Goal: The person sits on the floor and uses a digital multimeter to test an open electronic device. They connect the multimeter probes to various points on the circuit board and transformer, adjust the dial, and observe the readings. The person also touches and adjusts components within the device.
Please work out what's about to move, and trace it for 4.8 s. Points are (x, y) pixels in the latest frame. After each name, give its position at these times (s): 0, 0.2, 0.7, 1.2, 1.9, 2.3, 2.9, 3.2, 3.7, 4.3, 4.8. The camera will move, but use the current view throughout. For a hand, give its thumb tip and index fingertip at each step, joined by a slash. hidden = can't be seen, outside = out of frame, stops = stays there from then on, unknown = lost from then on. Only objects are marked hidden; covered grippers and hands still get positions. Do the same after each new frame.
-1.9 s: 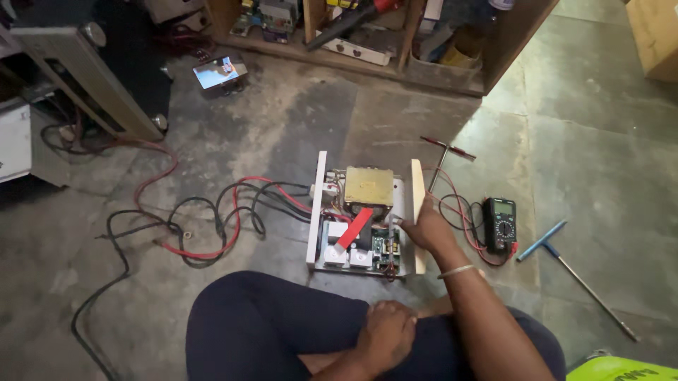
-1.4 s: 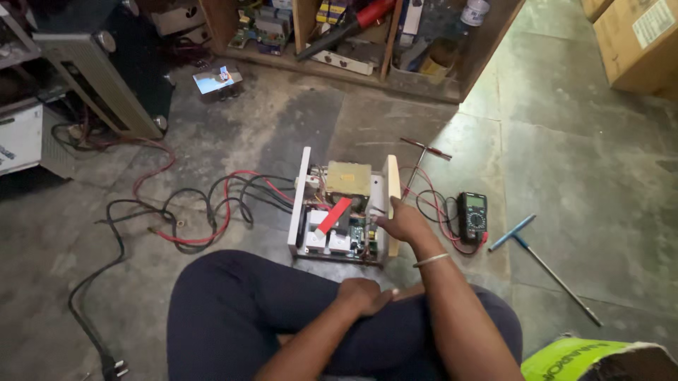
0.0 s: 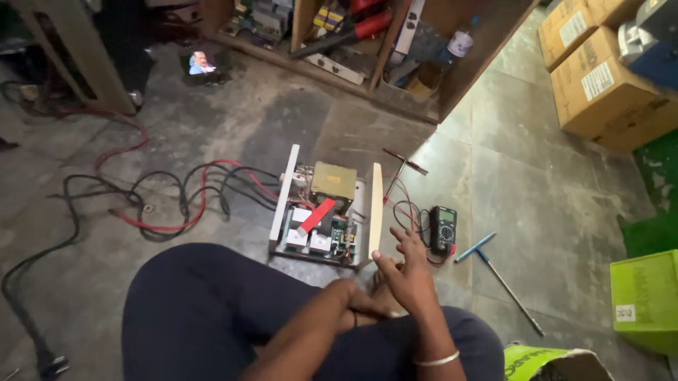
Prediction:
left hand: (347, 295)/(372, 307) (343, 312)/(366, 289) (333, 311)/(353, 262) (362, 296)/(361, 276) (319, 325)/(328, 290) (333, 321)/(336, 290) (332, 314)/(334, 290) (339, 321)/(337, 291) (343, 319)/(339, 296) (345, 319)/(343, 299) (340, 318)/(345, 293)
right hand: (375, 255)/(392, 227) (373, 256)/(389, 227) (369, 261)/(385, 232) (363, 260)/(379, 230) (362, 256)/(376, 230) (360, 255)/(374, 227) (366, 255)/(381, 228) (364, 255)/(379, 227) (359, 260)/(373, 229) (353, 264)/(365, 232) (354, 267)/(366, 236)

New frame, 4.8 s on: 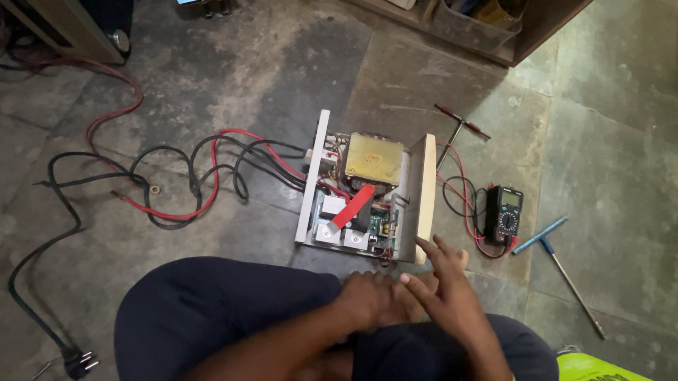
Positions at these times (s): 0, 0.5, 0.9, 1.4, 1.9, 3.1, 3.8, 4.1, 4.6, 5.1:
black digital multimeter: (505, 215) (505, 215) (505, 215) (505, 215) (505, 215) (505, 215) (505, 215) (510, 213) (522, 210) (442, 296)
red and black multimeter test leads: (463, 198) (463, 198) (463, 198) (463, 198) (463, 198) (463, 198) (463, 198) (463, 198) (475, 220) (417, 339)
left hand: (382, 317)/(386, 286) (383, 317)/(398, 289) (386, 321)/(403, 297) (384, 323)/(402, 301) (386, 324)/(405, 304) (385, 320)/(408, 298) (386, 321)/(411, 298) (379, 342)/(413, 307) (393, 337)/(412, 313) (421, 309)/(418, 291)
right hand: (407, 280)/(421, 239) (403, 281)/(418, 240) (406, 280)/(423, 239) (407, 277)/(425, 237) (407, 277)/(423, 238) (410, 276)/(426, 236) (429, 264)/(443, 229) (491, 215)/(534, 205) (516, 217)/(545, 221) (460, 331)/(443, 290)

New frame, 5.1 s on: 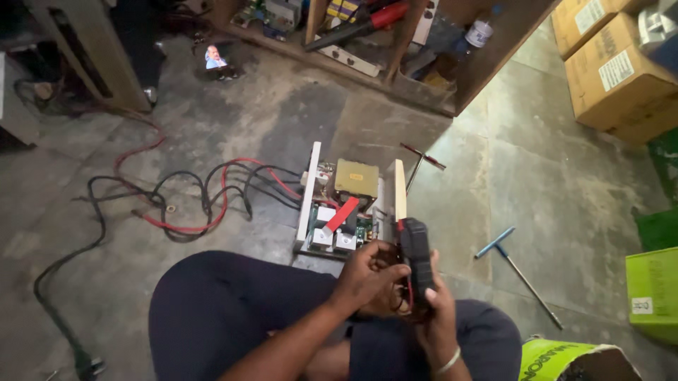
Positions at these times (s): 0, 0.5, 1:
black digital multimeter: (417, 262) (401, 262) (398, 267)
red and black multimeter test leads: (399, 280) (372, 285) (351, 273)
left hand: (401, 266)/(398, 257) (382, 277)/(379, 266) (378, 269)/(386, 256)
right hand: (434, 290)/(418, 266) (391, 289)/(413, 259) (388, 304)/(399, 265)

